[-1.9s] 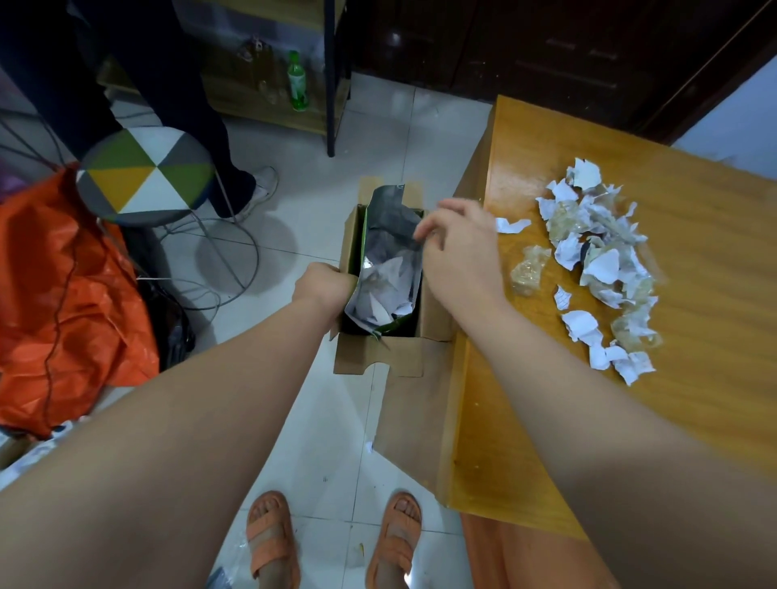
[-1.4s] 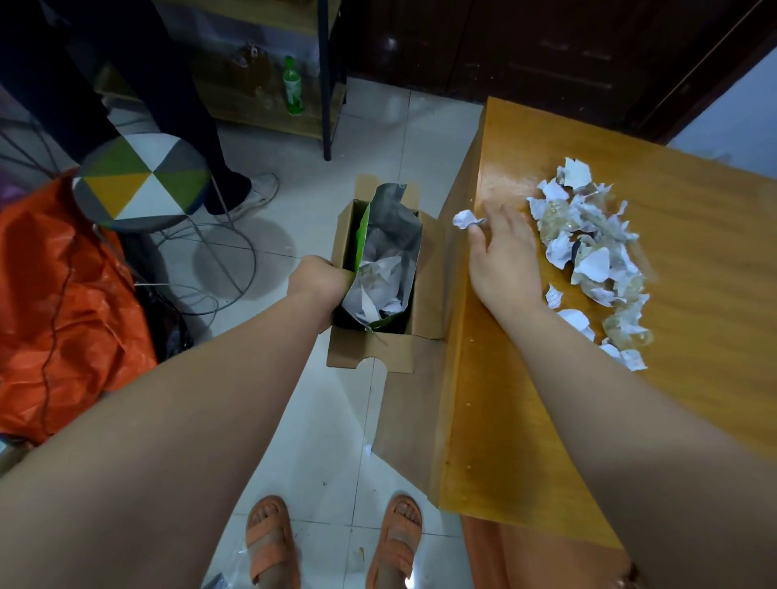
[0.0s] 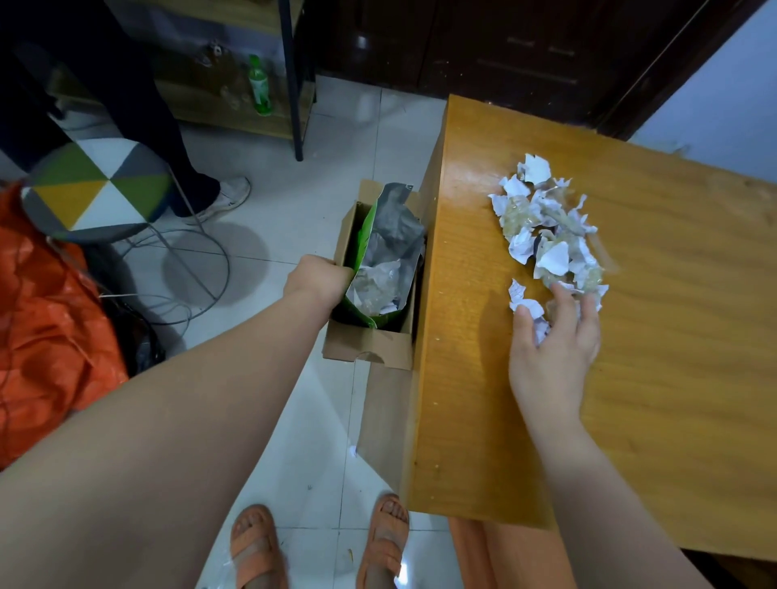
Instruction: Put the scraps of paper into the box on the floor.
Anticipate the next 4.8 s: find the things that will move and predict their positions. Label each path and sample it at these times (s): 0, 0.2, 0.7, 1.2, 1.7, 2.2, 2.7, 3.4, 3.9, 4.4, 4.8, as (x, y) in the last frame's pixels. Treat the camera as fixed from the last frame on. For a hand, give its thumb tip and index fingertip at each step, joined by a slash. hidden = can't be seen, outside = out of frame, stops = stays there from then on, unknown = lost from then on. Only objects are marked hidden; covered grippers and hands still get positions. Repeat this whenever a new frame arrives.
pile of torn paper scraps: (550, 243) (543, 244) (539, 240) (538, 236) (541, 227) (507, 215) (508, 203) (515, 196) (484, 218) (528, 183) (528, 183)
left hand: (350, 278)/(348, 287) (351, 281)/(346, 290) (349, 287)/(344, 296) (343, 284)/(338, 297) (332, 281)/(329, 285) (341, 271)/(330, 269) (345, 269)/(337, 275) (333, 275)/(329, 278) (346, 276)/(343, 285) (345, 278)/(347, 287) (344, 286)/(347, 293)
right hand: (522, 308)/(552, 279) (488, 308)/(514, 278) (410, 274)/(430, 247) (466, 269)/(478, 241) (523, 265)/(558, 240) (437, 266)/(451, 234) (447, 248)/(429, 225) (466, 198)/(468, 173) (399, 237)/(391, 232) (429, 228)/(416, 209) (392, 298)/(380, 277)

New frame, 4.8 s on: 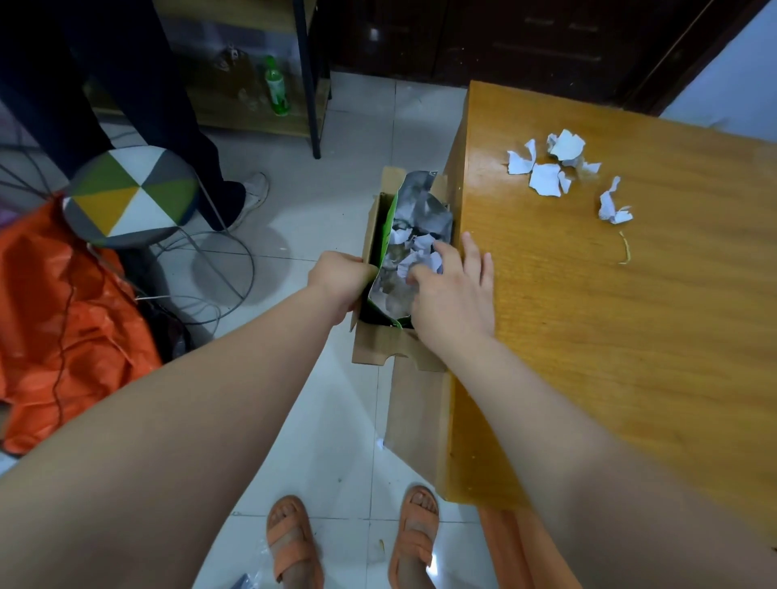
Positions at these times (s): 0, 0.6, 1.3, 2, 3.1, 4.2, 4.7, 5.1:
cardboard box with green foil bag liner: (401, 265) (392, 268) (401, 209) (410, 196) (407, 206) (378, 219) (314, 223) (324, 292)
pile of torn paper scraps: (559, 168) (559, 168) (555, 163) (537, 156) (422, 180) (376, 213) (317, 220) (324, 290)
left hand: (371, 280)/(373, 287) (365, 280)/(367, 276) (372, 211)/(363, 209) (387, 196)/(384, 201) (393, 198)/(396, 199) (360, 223)/(360, 227) (274, 248)/(292, 241) unknown
right hand: (420, 291)/(407, 270) (401, 278)/(391, 272) (603, 171)/(662, 168) (557, 117)/(567, 109) (404, 175)/(398, 146) (398, 196)/(405, 154) (350, 241)/(370, 215) unknown

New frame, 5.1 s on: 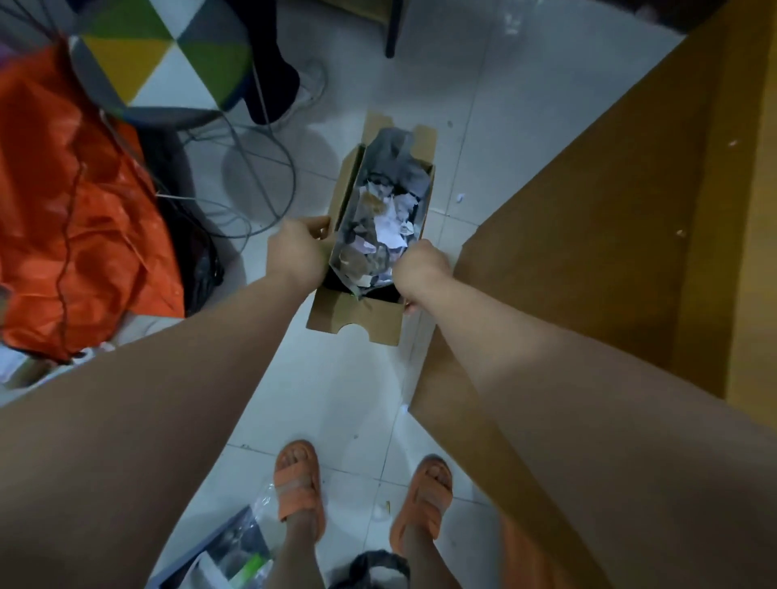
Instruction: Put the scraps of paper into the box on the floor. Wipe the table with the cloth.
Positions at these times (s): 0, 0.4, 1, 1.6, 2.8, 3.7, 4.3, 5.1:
cardboard box with green foil bag liner: (403, 246) (384, 291) (405, 318) (410, 326) (589, 503) hidden hidden hidden
pile of torn paper scraps: (410, 245) (389, 289) (409, 323) (414, 333) (597, 493) hidden hidden hidden

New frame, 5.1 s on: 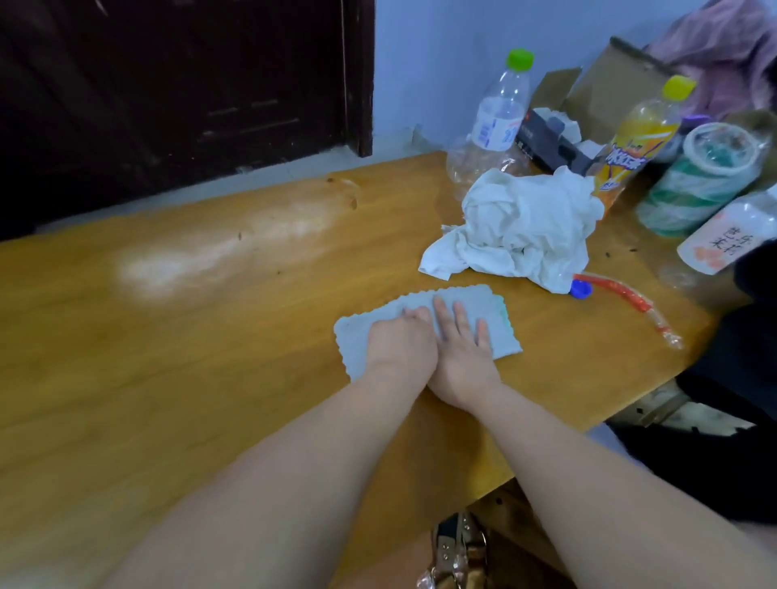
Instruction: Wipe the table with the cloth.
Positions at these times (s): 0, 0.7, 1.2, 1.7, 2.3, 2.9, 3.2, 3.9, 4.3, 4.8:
light blue scalloped cloth: (425, 330) (191, 363) (111, 363) (92, 283) (89, 242) (99, 345) (96, 422) outside outside (235, 491)
left hand: (413, 325)/(409, 303) (158, 356)/(147, 322) (57, 373)/(37, 333) (39, 288)/(23, 259) (44, 241)/(30, 216) (41, 357)/(26, 321) (27, 450)/(21, 399) outside outside (199, 494)/(154, 477)
right hand: (410, 350)/(412, 303) (175, 351)/(193, 335) (76, 363)/(101, 312) (58, 281)/(85, 241) (64, 235)/(89, 201) (67, 350)/(88, 300) (63, 432)/(87, 366) outside outside/(209, 534) (218, 495)/(238, 432)

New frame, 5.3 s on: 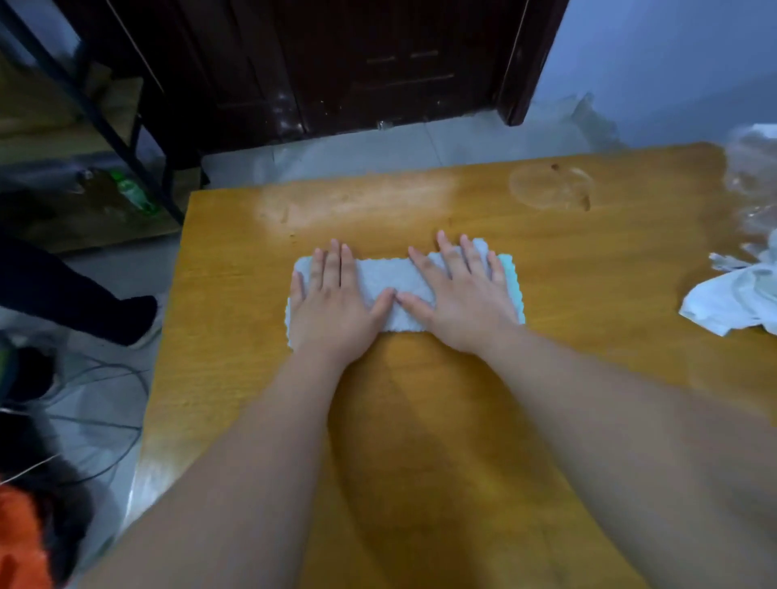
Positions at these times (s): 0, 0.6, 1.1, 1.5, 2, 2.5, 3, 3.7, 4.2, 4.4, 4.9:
light blue scalloped cloth: (402, 291) (390, 216) (398, 194) (428, 199) (454, 197) (480, 261) (528, 405) outside outside (626, 561) (651, 393)
left hand: (387, 284)/(340, 240) (373, 211)/(334, 176) (381, 190)/(347, 157) (416, 193)/(379, 161) (432, 199)/(394, 165) (457, 263)/(417, 222) (522, 419)/(461, 340) outside/(525, 512) outside/(543, 519) outside/(566, 513) (663, 399)/(606, 319)
right hand: (401, 291)/(413, 243) (394, 211)/(399, 177) (407, 188)/(413, 158) (441, 193)/(447, 160) (492, 193)/(494, 164) (524, 257)/(527, 220) (583, 405)/(591, 339) outside/(678, 508) (608, 583)/(603, 515) (648, 534)/(700, 465) (664, 369)/(701, 320)

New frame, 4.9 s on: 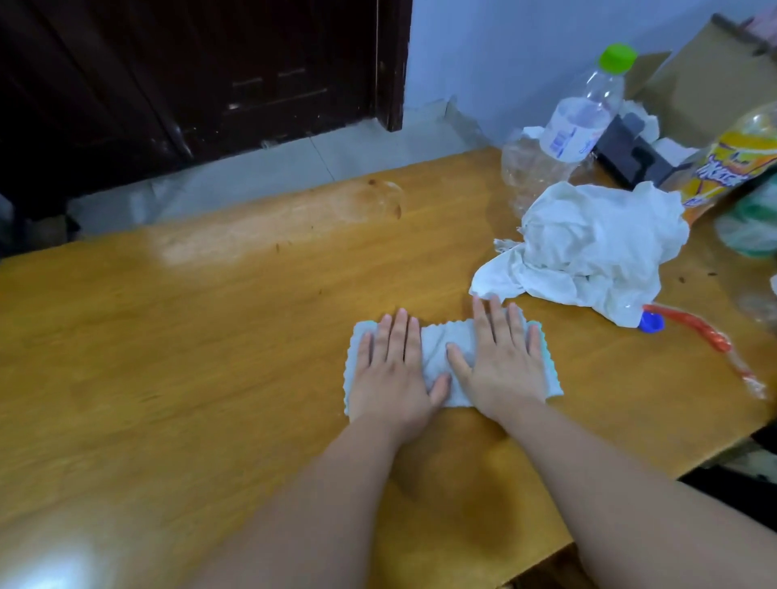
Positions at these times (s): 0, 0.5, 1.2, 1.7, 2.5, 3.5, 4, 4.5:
light blue scalloped cloth: (447, 363) (410, 251) (412, 191) (391, 193) (221, 247) (105, 367) (135, 478) (247, 536)
left hand: (446, 367)/(410, 309) (413, 249)/(383, 212) (403, 183)/(383, 157) (382, 188)/(363, 164) (204, 247)/(168, 219) (82, 380)/(26, 346) (115, 490)/(54, 445) (241, 572)/(196, 531)
right hand: (452, 341)/(480, 295) (417, 235)/(435, 205) (421, 174)/(441, 153) (399, 179)/(413, 162) (222, 230)/(243, 202) (100, 349)/(120, 304) (132, 458)/(142, 397) (250, 526)/(265, 465)

